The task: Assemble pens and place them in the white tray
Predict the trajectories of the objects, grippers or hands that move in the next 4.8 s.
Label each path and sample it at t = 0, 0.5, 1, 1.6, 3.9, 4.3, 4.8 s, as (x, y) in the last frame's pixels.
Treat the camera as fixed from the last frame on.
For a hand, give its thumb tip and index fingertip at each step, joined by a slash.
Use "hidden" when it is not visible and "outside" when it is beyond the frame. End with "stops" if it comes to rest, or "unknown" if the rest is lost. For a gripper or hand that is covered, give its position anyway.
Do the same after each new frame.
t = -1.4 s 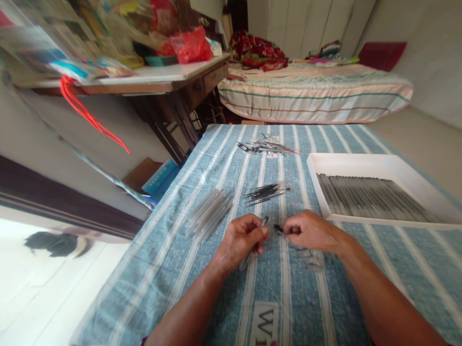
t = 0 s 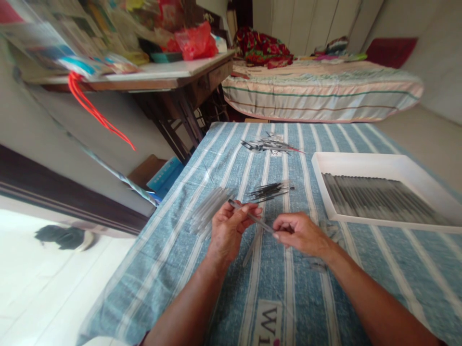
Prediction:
bunch of black ink refills: (269, 191) (269, 191) (269, 191) (269, 191) (276, 185) (282, 186) (294, 194)
left hand: (251, 208)/(244, 207) (248, 207)/(244, 210) (250, 208)/(245, 210) (259, 210)/(254, 212) (267, 200)/(268, 183) (272, 194)/(276, 193) (282, 202)/(290, 202)
right hand: (275, 237)/(277, 238) (275, 227)/(272, 229) (276, 225)/(274, 231) (267, 225)/(273, 232) unknown

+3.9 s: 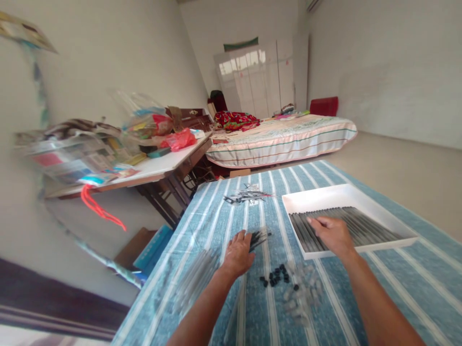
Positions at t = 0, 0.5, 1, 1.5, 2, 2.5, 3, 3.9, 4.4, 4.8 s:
translucent grey pen: (240, 300) (240, 300) (240, 300) (240, 300) (240, 300) (240, 300) (240, 300) (240, 300) (245, 281) (248, 266)
bunch of black ink refills: (256, 238) (262, 238) (270, 246) (268, 248) (266, 250) (266, 250) (268, 251) (259, 257) stops
left hand: (252, 256)/(251, 236) (256, 247)/(261, 245) (264, 255)/(272, 253) (262, 257)/(267, 241) (263, 258)/(268, 245) (260, 258)/(266, 248) (258, 257)/(265, 250) (233, 272)/(237, 268) (240, 296)/(242, 299) (254, 272)/(250, 271)

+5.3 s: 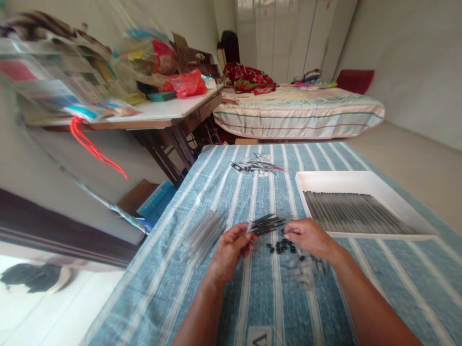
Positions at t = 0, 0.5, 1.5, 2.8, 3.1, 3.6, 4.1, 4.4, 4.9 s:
translucent grey pen: (246, 232) (253, 236) (252, 235) (247, 234) (246, 233) (251, 239) (257, 246) (258, 244) (245, 231)
single black ink refill: hidden hidden hidden hidden hidden (265, 221) (275, 219) (273, 224) hidden
left hand: (253, 234)/(252, 228) (257, 237)/(260, 233) (255, 237)/(259, 233) (251, 236)/(254, 234) (250, 235)/(252, 234) (256, 241)/(258, 239) (261, 249)/(263, 251) (262, 248)/(262, 250) (247, 234)/(249, 231)
right hand: (286, 235)/(286, 240) (274, 246)/(276, 251) (275, 235)/(274, 238) (274, 241)/(271, 238) (275, 235)/(271, 234) (280, 226)/(275, 224) (277, 226)/(270, 225) (273, 231)/(267, 231) (268, 242)/(270, 245)

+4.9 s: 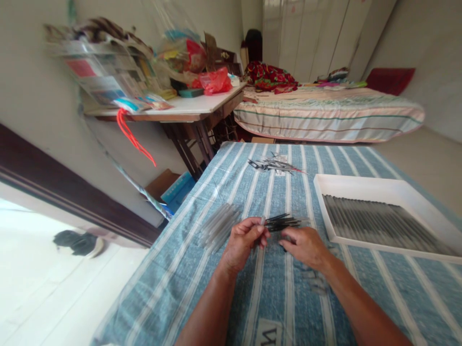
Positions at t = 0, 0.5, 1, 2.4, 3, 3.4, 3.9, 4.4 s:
translucent grey pen: (259, 225) (265, 227) (274, 236) (276, 243) stops
small grey pen tip: hidden hidden (286, 232) (281, 240) (282, 241) (282, 243) hidden hidden
left hand: (264, 227)/(266, 225) (268, 230)/(272, 222) (276, 240)/(282, 232) (280, 248)/(285, 247) (281, 248)/(284, 251) stops
right hand: (282, 239)/(284, 241) (282, 239)/(282, 244) (288, 233)/(285, 231) (284, 241)/(282, 243) (284, 241)/(283, 244) (284, 242)/(283, 244) (282, 238)/(289, 251) (282, 239)/(289, 250)

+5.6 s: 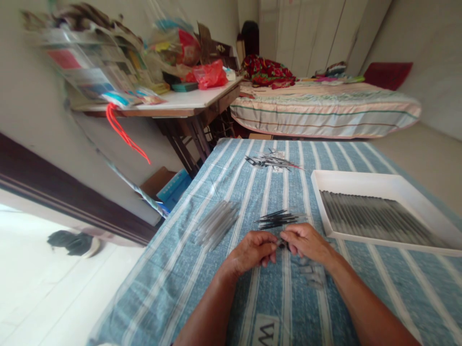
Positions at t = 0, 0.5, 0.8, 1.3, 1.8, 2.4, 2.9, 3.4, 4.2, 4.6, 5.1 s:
translucent grey pen: (276, 241) (276, 241) (277, 242) (278, 240) (272, 229) (260, 230) (263, 231) (263, 230) (258, 224) (294, 210) (339, 206)
small grey pen tip: hidden hidden (281, 240) (286, 236) (276, 221) (244, 210) (244, 211) (244, 212) (244, 209) (286, 192) hidden
left hand: (279, 247)/(281, 249) (278, 247)/(280, 247) (281, 248)/(280, 246) (279, 247)/(280, 255) (277, 239)/(272, 242) (264, 224)/(262, 226) (263, 225)/(261, 227) (265, 225)/(266, 229) (267, 222)/(267, 227) (271, 223)/(271, 221) (279, 231)/(277, 233)
right hand: (279, 236)/(286, 247) (280, 236)/(287, 247) (280, 235)/(286, 245) (285, 228)/(293, 240) (306, 225)/(310, 233) (312, 250)/(312, 252) (288, 259)/(285, 264) (281, 252)/(279, 256) (275, 241)/(271, 248) (305, 226)/(304, 233) (344, 211)/(344, 216)

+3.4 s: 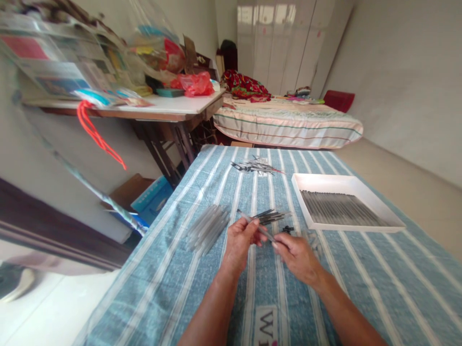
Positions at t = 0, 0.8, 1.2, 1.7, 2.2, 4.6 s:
translucent grey pen: (257, 227) (253, 221) (282, 207) (317, 202) (317, 203) hidden
small grey pen tip: (239, 211) (238, 209) (274, 192) hidden hidden hidden
left hand: (260, 220)/(261, 225) (261, 218)/(261, 224) (265, 219)/(263, 218) (271, 226)/(269, 229) (272, 228)/(270, 231) (234, 225)/(236, 226)
right hand: (275, 244)/(273, 249) (269, 235)/(266, 243) (292, 220)/(292, 227) (320, 206)/(321, 210) (321, 205)/(322, 211) (302, 254)/(288, 255)

